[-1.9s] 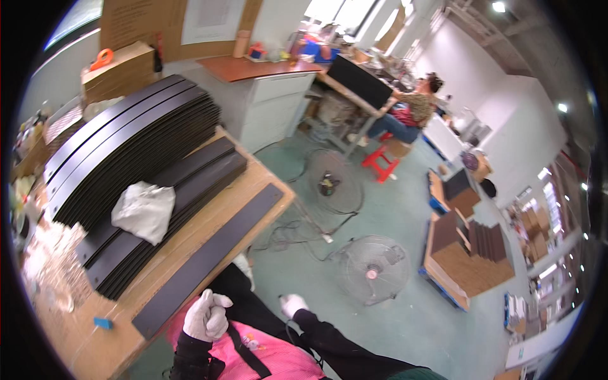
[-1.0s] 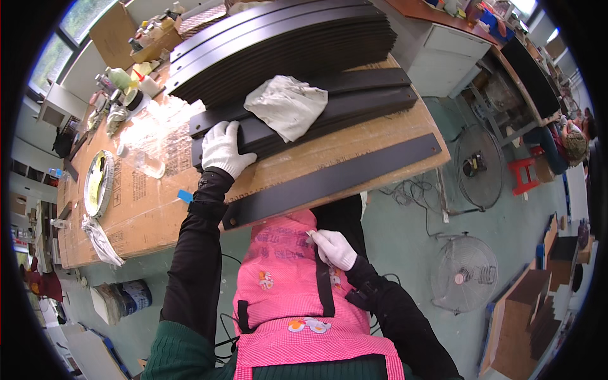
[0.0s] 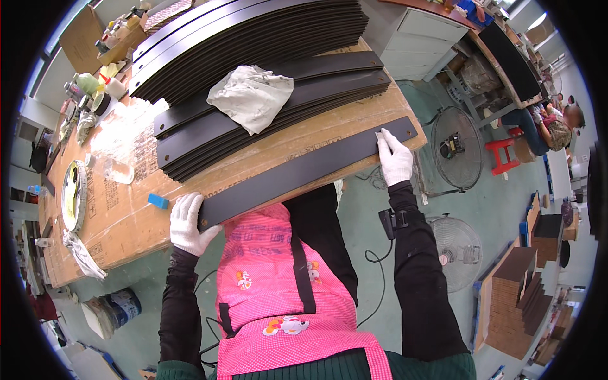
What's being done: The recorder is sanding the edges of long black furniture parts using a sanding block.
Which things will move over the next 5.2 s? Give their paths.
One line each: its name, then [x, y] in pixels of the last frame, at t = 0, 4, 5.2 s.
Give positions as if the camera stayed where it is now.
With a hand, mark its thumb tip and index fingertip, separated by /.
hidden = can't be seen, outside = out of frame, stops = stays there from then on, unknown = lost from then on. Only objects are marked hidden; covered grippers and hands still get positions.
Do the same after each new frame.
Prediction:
long black furniture panel: [309, 168] [265, 216] [201, 274]
small blade with black taped handle: [380, 136] [391, 148] [325, 143]
left hand: [216, 227]/[200, 196] [223, 262]/[202, 240] [192, 308]/[169, 294]
right hand: [380, 139]/[383, 131] [374, 133]/[369, 129] [170, 202]/[170, 188]

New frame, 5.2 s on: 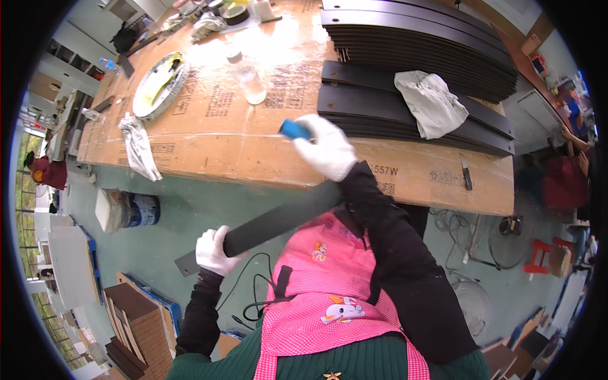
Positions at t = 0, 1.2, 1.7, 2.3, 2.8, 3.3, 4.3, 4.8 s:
long black furniture panel: [275, 222] [301, 205] [300, 205] [298, 206] [298, 205] [297, 204] [305, 217] [299, 219]
blue sanding block: [295, 131] [382, 139] [388, 142] [396, 164] [385, 144] [385, 143] [418, 178] [395, 149]
left hand: [243, 251]/[229, 227] [249, 241]/[241, 224] [250, 240]/[241, 225] [249, 241]/[239, 225] [250, 240]/[241, 227] [250, 239]/[240, 226] [260, 255]/[273, 266] [261, 251]/[274, 263]
right hand: [304, 140]/[308, 126] [382, 144]/[381, 133] [387, 152]/[387, 138] [393, 168]/[392, 155] [383, 152]/[384, 140] [383, 152]/[385, 139] [432, 172]/[405, 173] [411, 152]/[390, 143]

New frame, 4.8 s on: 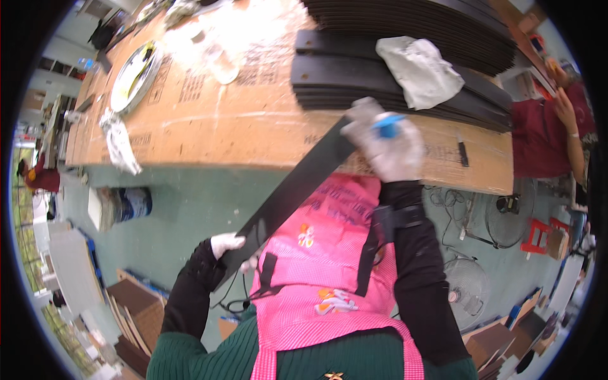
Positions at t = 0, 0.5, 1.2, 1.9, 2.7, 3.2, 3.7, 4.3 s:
long black furniture panel: [285, 201] [313, 183] [329, 98] [297, 54] [321, 64] [336, 83] [287, 62] [223, 35]
blue sanding block: [387, 124] [274, 228] [428, 204] [441, 173] hidden [328, 283] [424, 232] [444, 219]
left hand: [245, 237]/[261, 248] [249, 252]/[265, 247] [258, 261]/[298, 221] [270, 231]/[294, 181] [262, 94]/[349, 125] [284, 112]/[358, 116] [231, 37]/[330, 29] [161, 12]/outside
right hand: [405, 128]/[381, 118] [274, 221]/[258, 209] [404, 198]/[367, 185] [436, 170]/[410, 159] unknown

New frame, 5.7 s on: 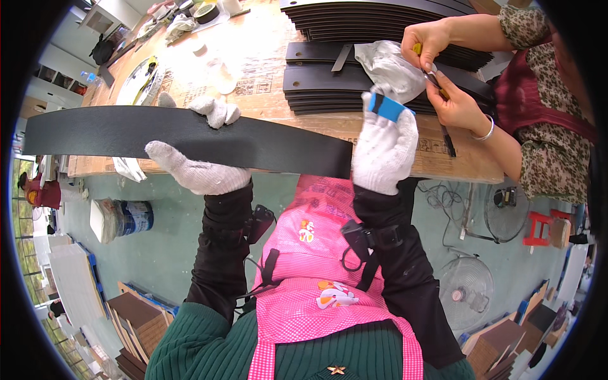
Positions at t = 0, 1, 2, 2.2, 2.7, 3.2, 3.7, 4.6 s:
long black furniture panel: [185, 136] [211, 222] [202, 235] [209, 221] [239, 200] [243, 203] [245, 212] [244, 212]
blue sanding block: [386, 107] [352, 129] [242, 114] stops
small blade with black taped handle: [447, 141] [447, 141] [447, 141] [447, 141] [414, 140] [374, 141] [369, 141] [361, 147]
left hand: [147, 156]/[171, 94] [252, 192]/[210, 173] [215, 233]/[186, 216] [224, 216]/[195, 198] [284, 178]/[261, 157] [284, 183]/[262, 161] [289, 189]/[270, 170] [285, 191]/[265, 170]
right hand: [404, 113]/[389, 94] [361, 128]/[355, 121] [258, 124]/[268, 109] [361, 134]/[366, 134] [432, 142]/[437, 142] [371, 151]/[372, 141] [371, 148]/[372, 139] [364, 156]/[364, 146]

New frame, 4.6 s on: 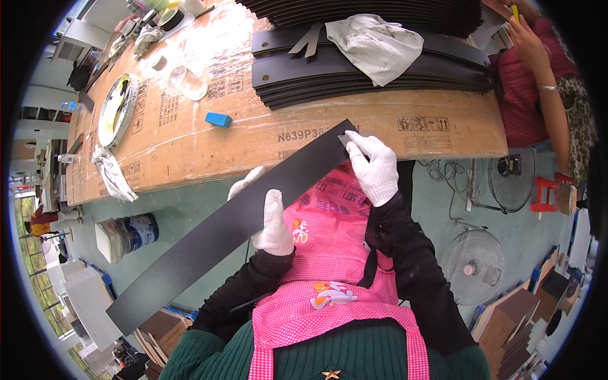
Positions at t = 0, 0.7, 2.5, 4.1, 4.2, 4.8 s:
long black furniture panel: [231, 224] [232, 223] [231, 227] [235, 210] [235, 205] [239, 205]
small blade with black taped handle: [344, 140] [354, 134] [317, 139] [376, 139] [373, 139] [304, 162]
left hand: [271, 195]/[246, 178] [272, 192]/[248, 178] [274, 199]/[245, 182] [264, 187]/[240, 172] [264, 186]/[240, 172] [267, 181]/[243, 167]
right hand: [353, 145]/[351, 133] [357, 138]/[356, 126] [325, 151]/[321, 141] [375, 146]/[375, 137] [375, 146]/[375, 136] [315, 175]/[312, 160]

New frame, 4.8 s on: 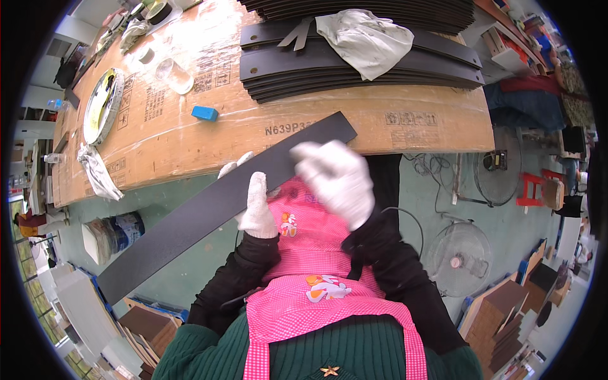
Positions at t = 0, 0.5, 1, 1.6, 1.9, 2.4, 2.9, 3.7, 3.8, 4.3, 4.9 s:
long black furniture panel: [226, 199] [225, 201] [247, 182] [296, 145] [308, 144] [314, 141] [313, 143] [307, 139] [307, 139] [307, 139] [323, 143]
blue sanding block: [204, 113] [204, 113] [204, 113] [204, 113] [204, 113] [204, 113] [204, 113] [204, 113] [211, 109] [366, 147] [442, 173]
small blade with black taped handle: [295, 154] [293, 138] [361, 112] [407, 98] [309, 136] [426, 98] [460, 120] stops
left hand: [255, 174]/[230, 161] [260, 175]/[235, 162] [303, 155]/[283, 140] [291, 182]/[284, 160] [253, 170]/[242, 136] [250, 170]/[241, 135] [251, 170]/[241, 136] [230, 137]/[218, 115] [206, 115]/[204, 95] [352, 162]/[359, 134] [221, 182]/[218, 156]
right hand: [304, 167]/[301, 153] [302, 151]/[299, 138] [364, 120]/[365, 109] [404, 101]/[405, 95] [306, 147]/[307, 141] [426, 101]/[429, 97] [296, 164]/[300, 128] [370, 129]/[379, 102] [397, 122]/[410, 105] [362, 161]/[362, 126] [454, 170]/[442, 167]

